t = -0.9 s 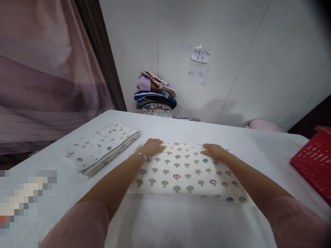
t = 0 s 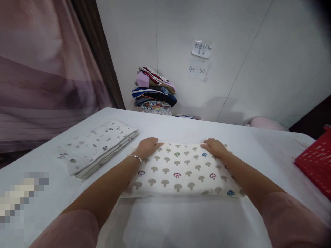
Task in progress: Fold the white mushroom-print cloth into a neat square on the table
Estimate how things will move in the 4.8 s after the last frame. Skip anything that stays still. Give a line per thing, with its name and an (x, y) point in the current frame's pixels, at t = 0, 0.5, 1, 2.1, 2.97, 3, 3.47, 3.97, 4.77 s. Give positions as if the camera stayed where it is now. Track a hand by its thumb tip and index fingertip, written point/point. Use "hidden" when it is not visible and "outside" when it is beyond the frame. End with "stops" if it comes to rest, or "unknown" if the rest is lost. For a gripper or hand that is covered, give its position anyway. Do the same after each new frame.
white mushroom-print cloth: (184, 168) (182, 169) (193, 172) (210, 206) (209, 203) (208, 202) (204, 205) (193, 200) (189, 198)
left hand: (162, 143)/(157, 145) (128, 167)/(121, 164) (128, 181)/(125, 182) (132, 218)/(127, 212) (138, 199)/(132, 200) (138, 200)/(132, 199) (135, 219)/(132, 217) (137, 206)/(133, 197) (139, 184)/(138, 186)
right hand: (202, 145)/(203, 143) (242, 174)/(242, 167) (254, 180)/(250, 174) (215, 210)/(209, 197) (214, 208)/(209, 196) (214, 208)/(209, 196) (218, 206)/(211, 197) (251, 170)/(250, 165) (234, 152)/(232, 154)

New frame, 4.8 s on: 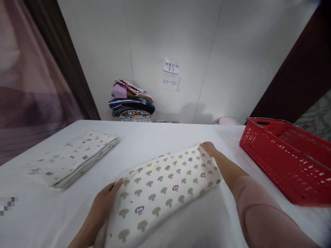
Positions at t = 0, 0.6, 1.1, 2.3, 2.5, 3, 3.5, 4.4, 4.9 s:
white mushroom-print cloth: (168, 186) (166, 186) (167, 186) (170, 182) (171, 182) (173, 183) (177, 184) stops
left hand: (123, 181)/(122, 185) (119, 183)/(118, 188) (122, 177)/(119, 190) (119, 203)/(110, 199) (122, 215)/(110, 206) (120, 216)/(110, 203) (155, 213)/(148, 196) (157, 167)/(156, 164) (156, 162)/(155, 165)
right hand: (201, 145)/(201, 147) (199, 144)/(198, 143) (202, 143)/(201, 145) (219, 162)/(220, 160) (220, 163)/(222, 162) (221, 168)/(221, 162) (185, 195)/(182, 181) (176, 160)/(174, 158) (174, 157)/(174, 157)

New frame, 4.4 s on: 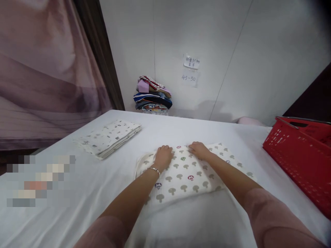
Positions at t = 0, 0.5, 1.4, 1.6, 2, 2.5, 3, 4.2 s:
left hand: (173, 153)/(172, 152) (172, 149)/(171, 152) (181, 157)/(181, 150) stops
right hand: (190, 151)/(189, 149) (189, 148)/(188, 148) (186, 155)/(184, 147) (185, 159)/(182, 150) (207, 153)/(209, 146) (224, 147)/(224, 147) (228, 153)/(231, 157) (223, 147)/(223, 147)

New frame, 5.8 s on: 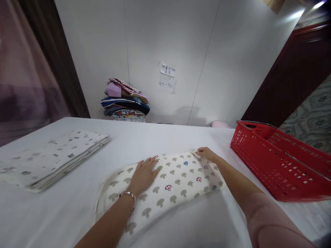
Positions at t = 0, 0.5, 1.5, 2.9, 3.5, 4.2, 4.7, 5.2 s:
white mushroom-print cloth: (165, 183) (166, 183) (166, 182) (175, 187) (190, 232) (168, 198) (162, 187) (163, 186)
right hand: (197, 154)/(196, 155) (197, 151)/(197, 153) (199, 149)/(200, 150) (243, 186)/(240, 183) (314, 213)/(305, 203) (207, 159)/(208, 157) (201, 153)/(201, 153) (199, 153)/(199, 152)

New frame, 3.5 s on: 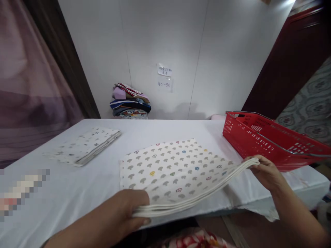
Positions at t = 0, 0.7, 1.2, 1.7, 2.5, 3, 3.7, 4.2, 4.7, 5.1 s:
white mushroom-print cloth: (174, 174) (166, 170) (163, 165) (163, 165) (164, 164) (164, 164) (165, 163) (165, 164) (165, 165) (171, 164)
left hand: (147, 220)/(143, 223) (147, 158)/(144, 160) (144, 149)/(142, 152) (146, 148)/(141, 151) (159, 142)/(152, 150) (161, 145)/(159, 147) (161, 145)/(160, 146) (162, 144)/(160, 146) (162, 145)/(161, 147) (161, 148)/(160, 146)
right hand: (255, 164)/(254, 160) (197, 144)/(199, 142) (194, 140)/(195, 140) (193, 141)/(193, 140) (186, 146)/(181, 144) (185, 141)/(182, 142) (191, 140)/(193, 139) (193, 140)/(195, 140) (193, 139)/(196, 139) (205, 149)/(208, 149)

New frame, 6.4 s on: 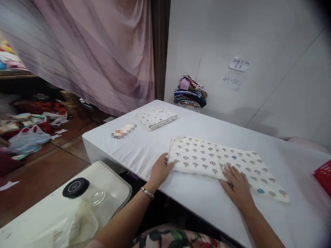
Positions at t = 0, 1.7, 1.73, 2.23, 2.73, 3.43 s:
white mushroom-print cloth: (219, 162) (211, 156) (211, 156) (212, 157) (210, 158) (213, 161)
left hand: (173, 162)/(168, 154) (186, 154)/(185, 147) (186, 154)/(185, 147) (181, 145)/(176, 139) (177, 141)/(171, 141) (181, 148)/(176, 147)
right hand: (223, 181)/(224, 168) (218, 171)/(216, 164) (225, 174)/(223, 166) (283, 189)/(278, 190) unknown

